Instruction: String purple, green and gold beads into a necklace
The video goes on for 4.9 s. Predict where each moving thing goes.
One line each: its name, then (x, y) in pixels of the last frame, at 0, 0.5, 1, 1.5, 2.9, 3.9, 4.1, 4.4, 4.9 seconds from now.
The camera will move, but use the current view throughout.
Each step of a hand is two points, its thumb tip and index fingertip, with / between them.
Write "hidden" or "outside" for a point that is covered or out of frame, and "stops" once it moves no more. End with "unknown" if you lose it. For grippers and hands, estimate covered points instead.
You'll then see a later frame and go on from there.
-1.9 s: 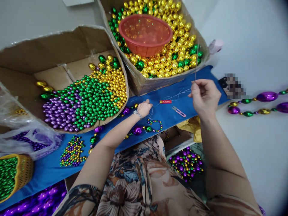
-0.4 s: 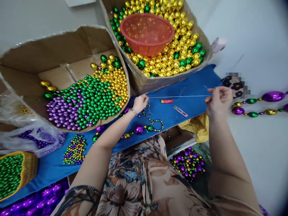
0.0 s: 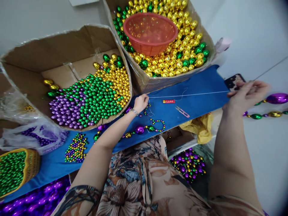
long beading needle: (269, 70) (165, 92) (155, 103) (161, 112) (165, 110) stops
left hand: (148, 98)/(149, 100) (149, 98)/(150, 100) (148, 97)/(149, 99) (153, 105)/(154, 105) (141, 101)/(141, 103) (152, 119)/(153, 119) (152, 119)/(152, 120) (151, 119)/(151, 121) (144, 113)/(146, 113)
right hand: (254, 83)/(252, 83) (170, 99)/(169, 99) (154, 105)/(154, 106) (157, 112)/(157, 113) (157, 120)/(156, 119) (165, 95)/(162, 94) (162, 100)/(160, 100) (161, 103)/(159, 103) (161, 106)/(161, 100)

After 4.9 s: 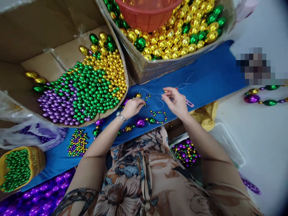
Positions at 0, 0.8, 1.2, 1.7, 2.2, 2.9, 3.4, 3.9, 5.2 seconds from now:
left hand: (143, 105)/(145, 105) (151, 111)/(152, 112) (153, 111)/(153, 113) (153, 106)/(154, 105) (147, 104)/(147, 101) (148, 106)/(145, 104) (150, 106)/(148, 106) (151, 102)/(148, 106) (152, 111)/(153, 112)
right hand: (162, 96)/(162, 90) (161, 101)/(160, 95) (161, 101)/(160, 95) (161, 102)/(162, 95) (157, 105)/(154, 99) (154, 108)/(149, 102) (151, 109)/(148, 104) (152, 107)/(148, 103) (159, 103)/(159, 104)

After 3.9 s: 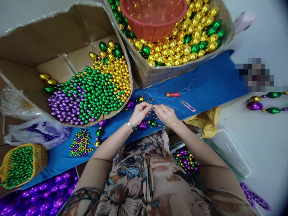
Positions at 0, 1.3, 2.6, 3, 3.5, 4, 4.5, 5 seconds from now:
left hand: (154, 105)/(151, 108) (155, 114)/(155, 115) (152, 109)/(152, 107) (155, 106)/(151, 109) (158, 108)/(155, 110) (152, 119)/(154, 119) (149, 109)/(149, 107) (149, 109)/(150, 107)
right hand: (155, 110)/(151, 106) (162, 106)/(162, 107) (155, 110)/(154, 109) (157, 109)/(155, 107) (158, 109)/(157, 109) (160, 107)/(160, 107) (158, 110)/(157, 111) (157, 110)/(156, 111)

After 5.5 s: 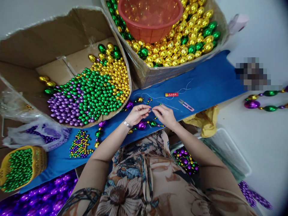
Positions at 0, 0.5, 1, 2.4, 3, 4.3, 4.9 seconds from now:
left hand: (150, 110)/(150, 108) (154, 108)/(150, 112) (150, 105)/(149, 110) (153, 109)/(151, 108) (154, 107)/(152, 109) (155, 115)/(153, 116) (151, 119)/(153, 120)
right hand: (154, 110)/(152, 110) (153, 111)/(152, 110) (155, 110)/(153, 109) (155, 111)/(152, 110) (155, 111)/(152, 108) (158, 108)/(158, 109) (159, 107)/(158, 108)

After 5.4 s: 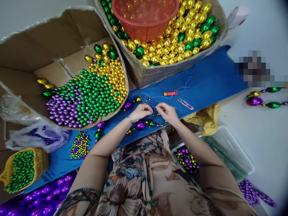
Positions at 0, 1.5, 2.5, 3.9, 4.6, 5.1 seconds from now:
left hand: (153, 113)/(152, 113) (143, 118)/(145, 120) (147, 109)/(146, 108) (151, 105)/(148, 109) (150, 117)/(150, 117) (151, 116)/(151, 117)
right hand: (157, 108)/(156, 108) (156, 107)/(155, 108) (153, 111)/(150, 110) (157, 107)/(154, 104) (156, 112)/(155, 112) (157, 111)/(156, 111)

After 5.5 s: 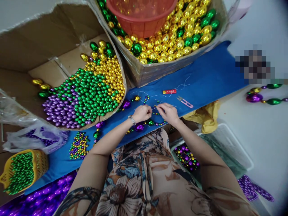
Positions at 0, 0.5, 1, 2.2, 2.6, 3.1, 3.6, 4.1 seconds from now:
left hand: (149, 114)/(151, 115) (149, 108)/(150, 110) (151, 106)/(152, 104) (154, 105)/(153, 105) (154, 103)/(153, 104) (154, 102)/(153, 102) stops
right hand: (158, 108)/(156, 108) (153, 109)/(152, 109) (154, 106)/(154, 107) (154, 101)/(155, 103) (153, 100)/(154, 102) (153, 99)/(154, 101) (158, 100)/(159, 102) (154, 103)/(155, 105)

